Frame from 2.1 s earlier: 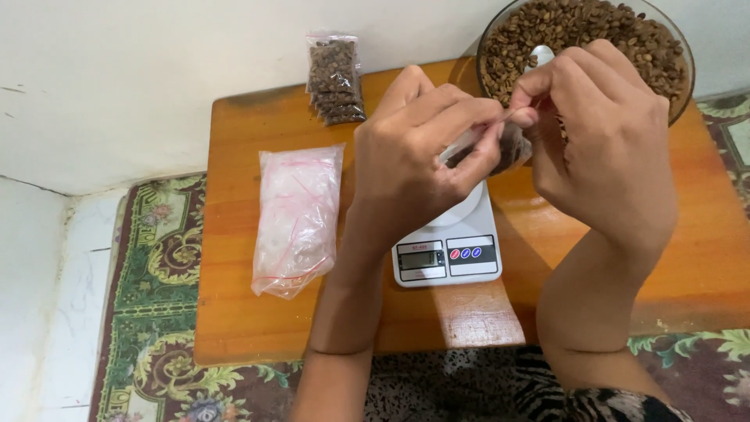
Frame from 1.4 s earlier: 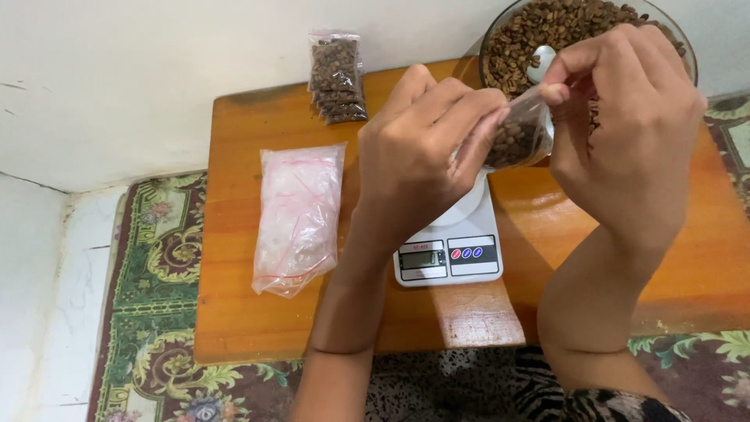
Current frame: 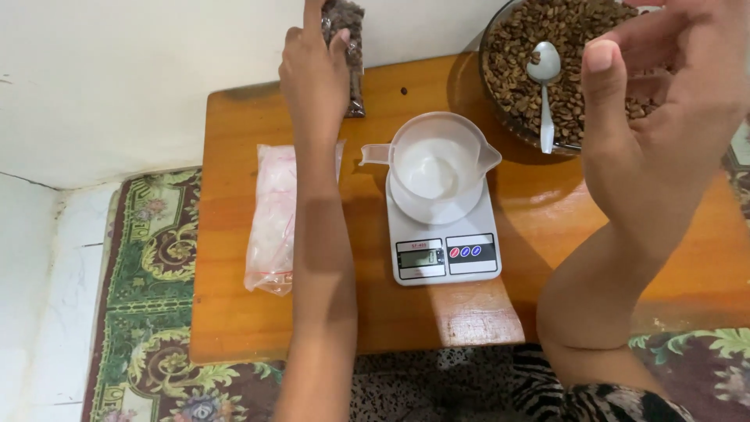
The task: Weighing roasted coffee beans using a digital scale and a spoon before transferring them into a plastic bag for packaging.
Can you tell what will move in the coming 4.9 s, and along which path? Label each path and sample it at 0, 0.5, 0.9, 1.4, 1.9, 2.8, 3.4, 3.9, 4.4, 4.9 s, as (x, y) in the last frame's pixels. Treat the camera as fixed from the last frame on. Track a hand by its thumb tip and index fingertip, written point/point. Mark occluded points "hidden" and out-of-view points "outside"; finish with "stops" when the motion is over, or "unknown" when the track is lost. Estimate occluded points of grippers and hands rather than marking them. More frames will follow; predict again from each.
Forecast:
small zip bag of coffee beans: (346, 26) (342, 35) (332, 34) (325, 43) stops
metal spoon: (545, 94) (545, 94) (545, 94) (545, 94) (544, 80) (566, 80) (533, 115) (578, 86) (563, 87) (529, 119)
left hand: (342, 35)/outside (338, 48)/(324, 24) (331, 45)/(313, 24) (321, 140)/(334, 111) (373, 164)/(360, 137) (376, 157)/(373, 143) (374, 155)/(376, 160) stops
right hand: (590, 34)/(636, 14) (570, 45)/(606, 12) (568, 44)/(605, 16) (546, 143)/(590, 128) (572, 129)/(574, 98) (605, 96)/(597, 94) (644, 151)/(620, 150) (602, 109)/(604, 127) (607, 105)/(603, 121) (608, 137)/(622, 157)

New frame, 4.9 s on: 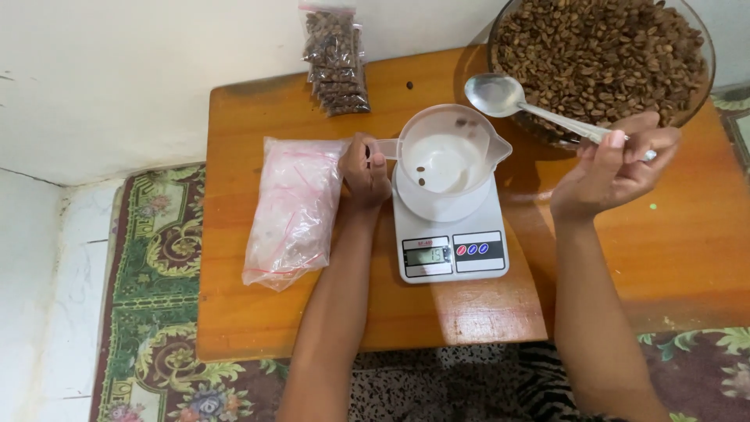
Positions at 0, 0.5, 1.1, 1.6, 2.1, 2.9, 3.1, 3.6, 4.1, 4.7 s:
metal spoon: (544, 114) (584, 78) (586, 79) (561, 90) (576, 74) (574, 93) (568, 90) (579, 81) (591, 78) (595, 80)
right hand: (620, 132)/(635, 153) (604, 100)/(601, 113) (637, 103)/(639, 120) (620, 112)/(630, 129) (603, 103)/(602, 105) (643, 115)/(652, 129) (633, 119)/(643, 132) (613, 98)/(616, 114) (636, 103)/(639, 115) (640, 107)/(644, 123)

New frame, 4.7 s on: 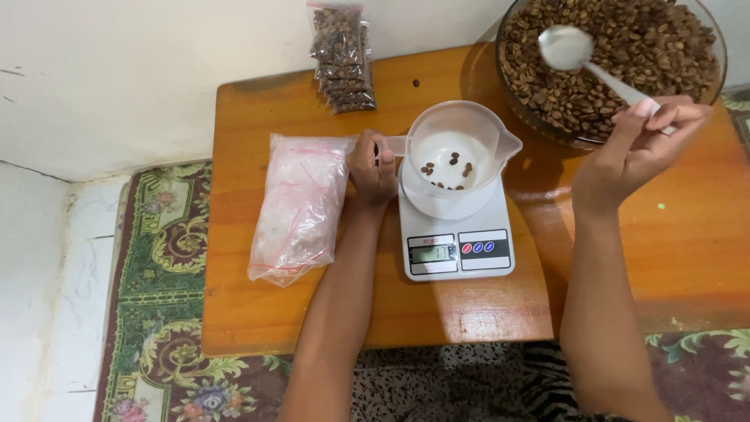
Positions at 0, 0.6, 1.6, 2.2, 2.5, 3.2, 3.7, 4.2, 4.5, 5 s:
metal spoon: (602, 76) (588, 76) (604, 73) (587, 76) (593, 75) (603, 71) (587, 80) (594, 78) (586, 85) (594, 78)
right hand: (647, 104)/(651, 121) (622, 96)/(626, 111) (641, 97)/(640, 114) (629, 95)/(633, 112) (640, 95)/(644, 114) (642, 102)/(644, 120) (626, 97)/(628, 113) (642, 96)/(642, 114) (656, 108)/(664, 125) (628, 95)/(630, 113)

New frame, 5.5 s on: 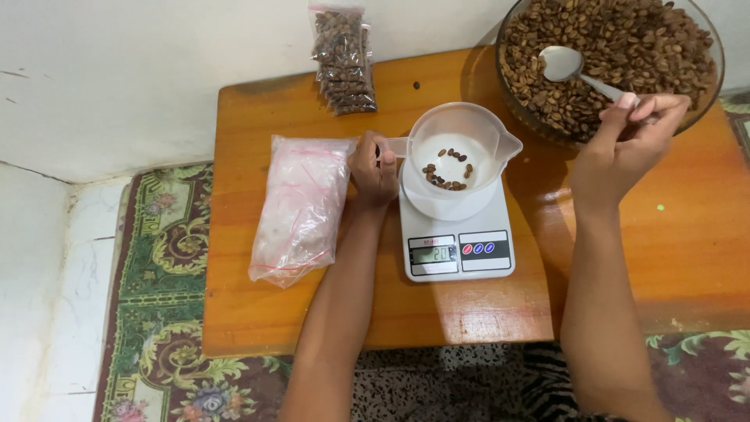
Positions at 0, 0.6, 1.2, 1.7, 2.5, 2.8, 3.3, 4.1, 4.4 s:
metal spoon: (591, 81) (589, 86) (586, 78) (584, 79) (588, 81) (570, 98) (587, 78) (587, 79) (580, 86)
right hand: (632, 97)/(634, 117) (656, 109)/(661, 128) (617, 98)/(620, 112) (621, 93)/(623, 114) (645, 95)/(651, 114) (642, 116)/(665, 129) (620, 95)/(626, 112) (632, 97)/(640, 114) (642, 111)/(655, 124)

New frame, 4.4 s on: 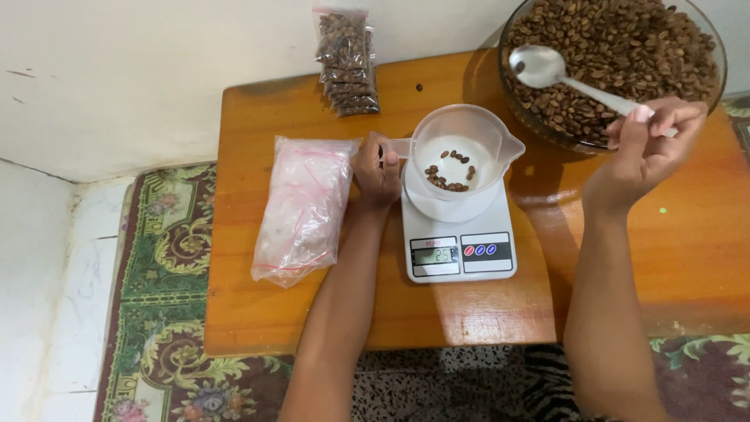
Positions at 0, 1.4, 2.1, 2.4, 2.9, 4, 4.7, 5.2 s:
metal spoon: (582, 88) (569, 100) (574, 79) (579, 80) (572, 100) (578, 81) (561, 110) (582, 85)
right hand: (644, 113)/(657, 127) (638, 128)/(659, 146) (597, 104)/(602, 118) (615, 101)/(624, 119) (638, 123)/(657, 143) (622, 98)/(628, 118) (635, 133)/(654, 150) (617, 101)/(619, 120)

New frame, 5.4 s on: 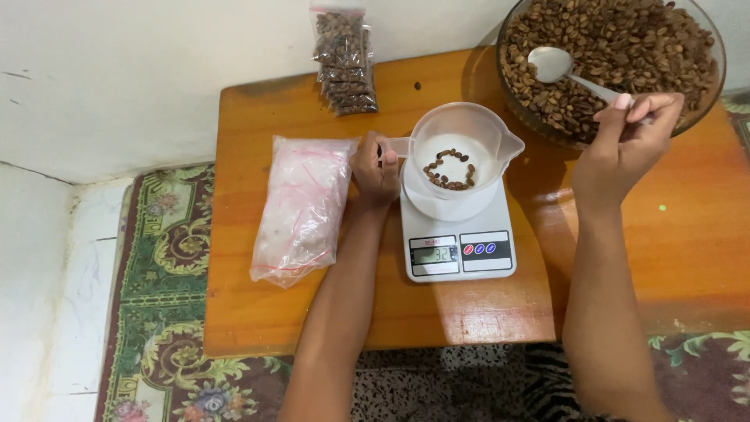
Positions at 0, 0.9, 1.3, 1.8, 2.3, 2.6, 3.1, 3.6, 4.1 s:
metal spoon: (581, 81) (593, 74) (578, 78) (590, 80) (552, 110) (606, 71) (572, 77) (587, 81) (597, 75)
right hand: (625, 99)/(631, 117) (635, 101)/(640, 118) (615, 95)/(618, 115) (646, 97)/(653, 115) (625, 118)/(648, 130) (641, 95)/(646, 117) (612, 93)/(621, 114) (643, 94)/(648, 115) (648, 102)/(652, 121)

